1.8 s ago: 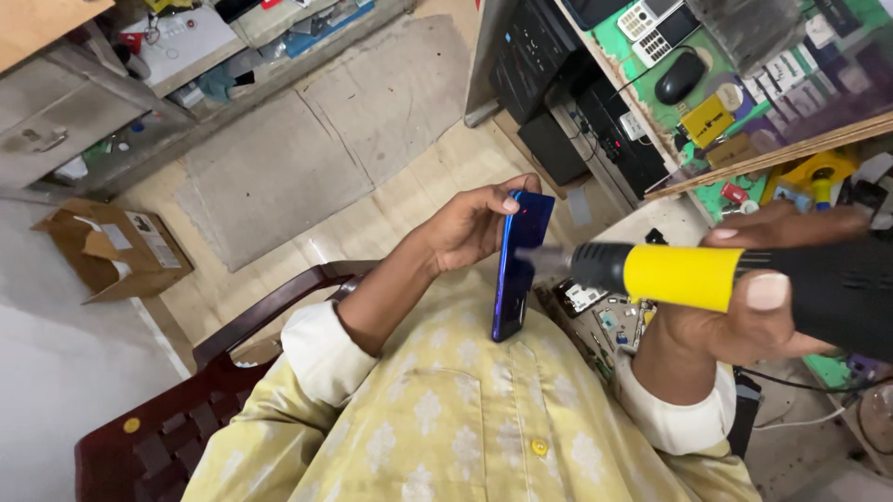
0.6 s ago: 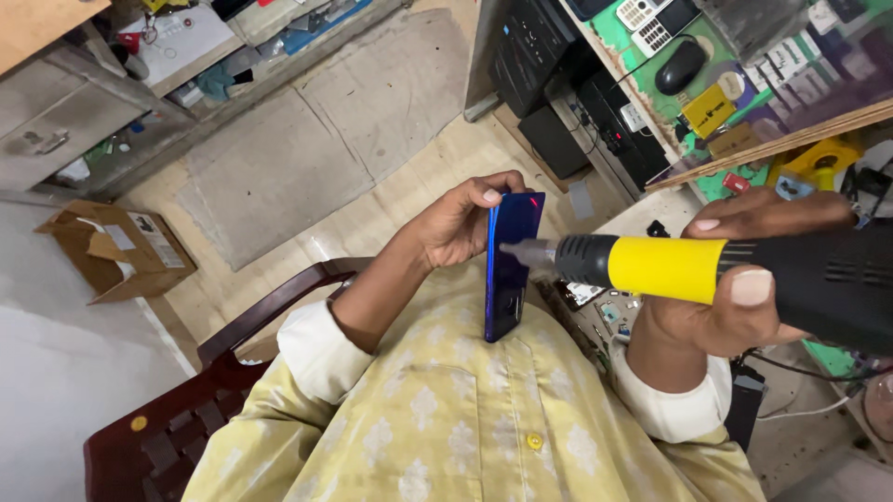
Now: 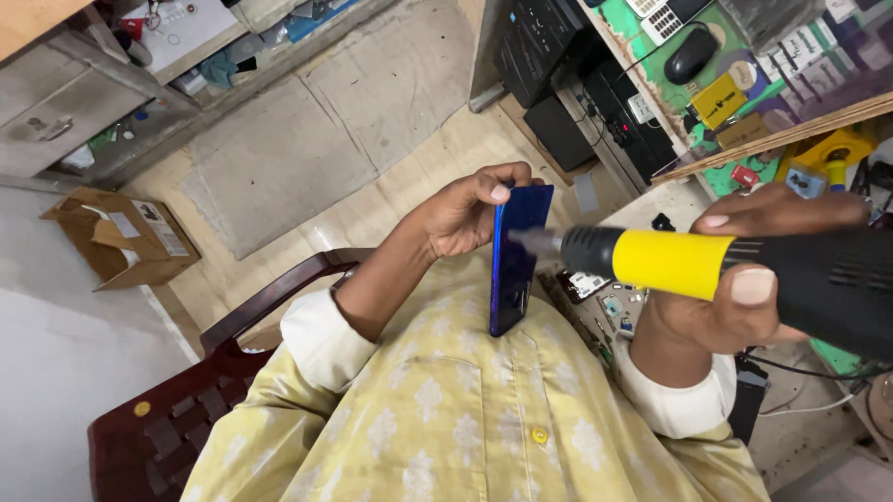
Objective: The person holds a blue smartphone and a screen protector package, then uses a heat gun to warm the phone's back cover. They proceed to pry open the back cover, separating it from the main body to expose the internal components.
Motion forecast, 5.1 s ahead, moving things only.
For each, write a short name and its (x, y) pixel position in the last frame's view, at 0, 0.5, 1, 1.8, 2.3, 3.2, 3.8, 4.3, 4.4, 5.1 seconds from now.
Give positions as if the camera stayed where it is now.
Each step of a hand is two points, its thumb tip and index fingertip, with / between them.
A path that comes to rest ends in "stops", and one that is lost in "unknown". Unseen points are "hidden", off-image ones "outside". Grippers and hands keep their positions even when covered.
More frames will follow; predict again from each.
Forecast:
blue smartphone body: (509, 259) (512, 257) (510, 255) (522, 257) (521, 257) (516, 250) (516, 249) (517, 234) (516, 232) (498, 225)
blue phone back cover with black inner side: (519, 258) (522, 255) (520, 255) (532, 256) (534, 255) (534, 248) (537, 248) (528, 232) (526, 229) (505, 225)
yellow and black heat gun: (728, 269) (735, 281) (750, 285) (780, 295) (786, 305) (726, 299) (733, 289) (724, 278) (720, 269) (751, 287)
left hand: (506, 192)/(512, 196) (512, 187)/(513, 186) (504, 183)/(514, 198) (510, 181)/(517, 211) (513, 211)/(513, 206) (519, 219)/(514, 194) (520, 221)/(511, 196) (504, 198)/(526, 178) (502, 191)/(530, 167) (459, 176)/(529, 177)
right hand: (751, 263)/(777, 235) (745, 275)/(796, 240) (747, 278)/(781, 257) (816, 295)/(789, 274) (823, 306)/(793, 284) (752, 297)/(760, 255) (750, 289)/(754, 251) (728, 271)/(745, 237) (733, 269)/(750, 241) (772, 282)/(767, 269)

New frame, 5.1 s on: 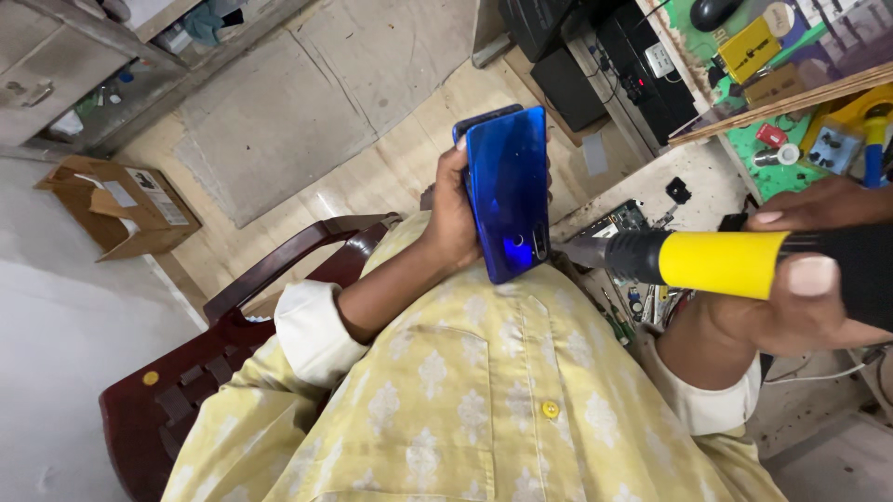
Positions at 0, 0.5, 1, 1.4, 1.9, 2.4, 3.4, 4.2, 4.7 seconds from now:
blue smartphone body: (502, 194) (487, 181) (489, 170) (484, 173) (487, 168) (495, 170) (497, 164) (485, 152) (478, 153)
blue phone back cover with black inner side: (509, 194) (492, 178) (493, 167) (491, 170) (494, 165) (507, 165) (513, 158) (496, 144) (487, 148)
yellow and black heat gun: (779, 265) (757, 258) (763, 254) (737, 249) (732, 226) (715, 218) (714, 207) (728, 212) (726, 207)
left hand: (460, 142)/(536, 142) (434, 128)/(510, 123) (428, 117)/(509, 109) (431, 126)/(497, 111) (430, 124)/(496, 107) (459, 122)/(501, 110) (469, 115)/(505, 109) (445, 110)/(481, 92) (438, 113)/(476, 99)
right hand: (803, 261)/(797, 246) (769, 235)/(788, 226) (780, 241)/(810, 220) (747, 237)/(805, 211) (728, 210)/(827, 166) (719, 204)/(819, 151) (715, 197)/(785, 154) (733, 194)/(837, 154) (728, 185)/(878, 156)

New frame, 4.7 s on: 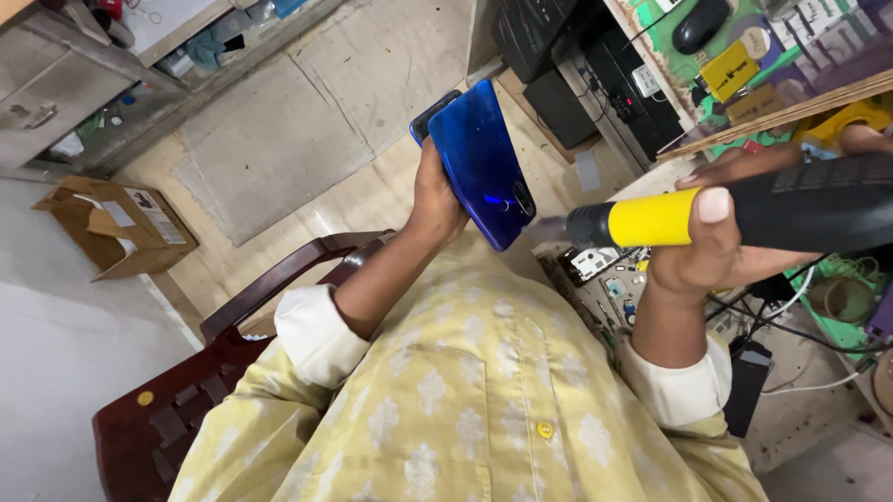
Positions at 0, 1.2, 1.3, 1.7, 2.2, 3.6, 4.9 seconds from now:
blue smartphone body: (474, 170) (480, 178) (481, 177) (481, 177) (480, 170) (490, 177) (437, 152)
blue phone back cover with black inner side: (483, 165) (490, 173) (492, 172) (492, 171) (490, 165) (501, 171) (440, 148)
yellow and black heat gun: (713, 218) (695, 209) (688, 214) (683, 214) (721, 221) (722, 251) outside
left hand: (435, 131)/(472, 118) (456, 141)/(488, 130) (456, 138)/(490, 130) (456, 139)/(489, 128) (451, 135)/(483, 121) (463, 141)/(497, 129) (397, 111)/(453, 102)
right hand: (714, 196)/(853, 168) (691, 192)/(792, 145) (687, 195)/(776, 148) (687, 202)/(781, 153) (723, 203)/(858, 167) (726, 238)/(818, 197) outside

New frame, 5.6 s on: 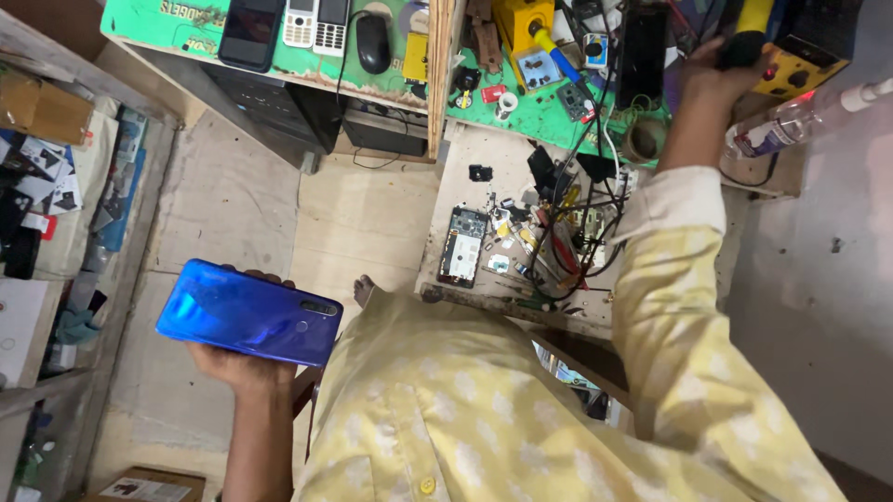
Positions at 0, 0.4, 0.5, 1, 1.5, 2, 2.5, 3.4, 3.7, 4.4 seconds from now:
blue smartphone body: (250, 315) (279, 282) (284, 276) (176, 281) outside outside outside outside outside outside
blue phone back cover with black inner side: (250, 311) (279, 278) (285, 271) (179, 266) outside outside outside outside outside outside
left hand: (182, 322)/(228, 274) (212, 289)/(270, 240) (216, 280)/(275, 234) (107, 287)/(139, 244) outside outside outside outside outside outside
right hand: (812, 30)/(769, 8) (675, 133)/(674, 120) (606, 189)/(597, 179) (166, 495)/outside outside outside outside outside outside outside

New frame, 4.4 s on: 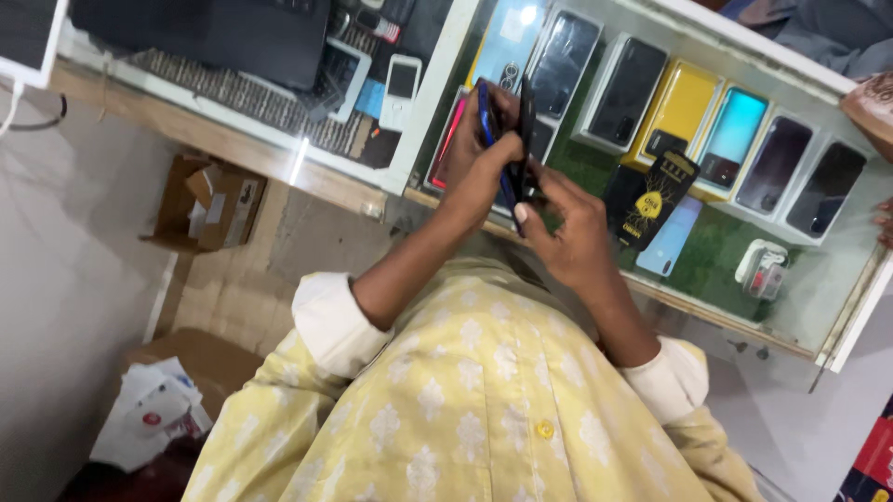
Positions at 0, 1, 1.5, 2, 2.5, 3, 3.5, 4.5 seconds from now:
blue smartphone body: (500, 151) (477, 132) (489, 126) (491, 130) (492, 134) (491, 129) (491, 128) (486, 137)
blue phone back cover with black inner side: (525, 145) (507, 128) (528, 123) (516, 126) (517, 129) (531, 118) (546, 120) (549, 130)
left hand: (517, 144)/(509, 105) (492, 132)/(486, 90) (505, 126)/(499, 80) (504, 120)/(500, 80) (505, 123)/(506, 82) (495, 112)/(502, 76) (498, 111)/(506, 72) (496, 114)/(504, 81)
right hand: (522, 205)/(533, 161) (498, 197)/(504, 148) (517, 190)/(525, 149) (508, 203)/(513, 163) (511, 211)/(515, 164) (529, 194)/(533, 149) (538, 192)/(538, 156) (537, 196)/(536, 178)

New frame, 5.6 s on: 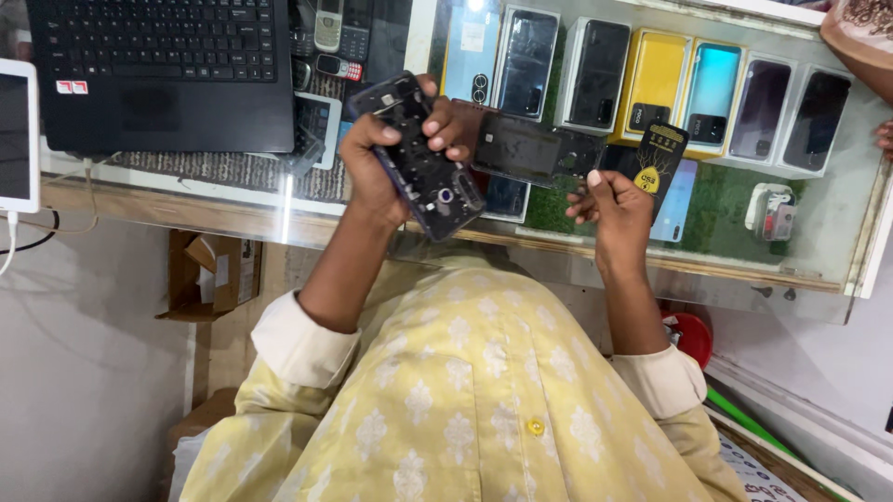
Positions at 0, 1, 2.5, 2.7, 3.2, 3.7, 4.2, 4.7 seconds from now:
blue smartphone body: (416, 156) (422, 202) (423, 204) (424, 206) (495, 173) (503, 157) (505, 133) (552, 196)
blue phone back cover with black inner side: (537, 152) (510, 150) (546, 163) (538, 150) stops
left hand: (391, 136)/(428, 94) (402, 177)/(448, 126) (400, 174)/(451, 132) (403, 174)/(456, 134) (452, 118)/(514, 82) (499, 126)/(529, 79) (500, 105)/(513, 45) (469, 141)/(538, 172)
right hand: (592, 173)/(579, 180) (515, 204)/(518, 187) (571, 163)/(592, 159) (586, 179)/(595, 173) (543, 214)/(523, 221) (572, 212)/(540, 206) (560, 203)/(542, 182) (638, 144)/(613, 141)

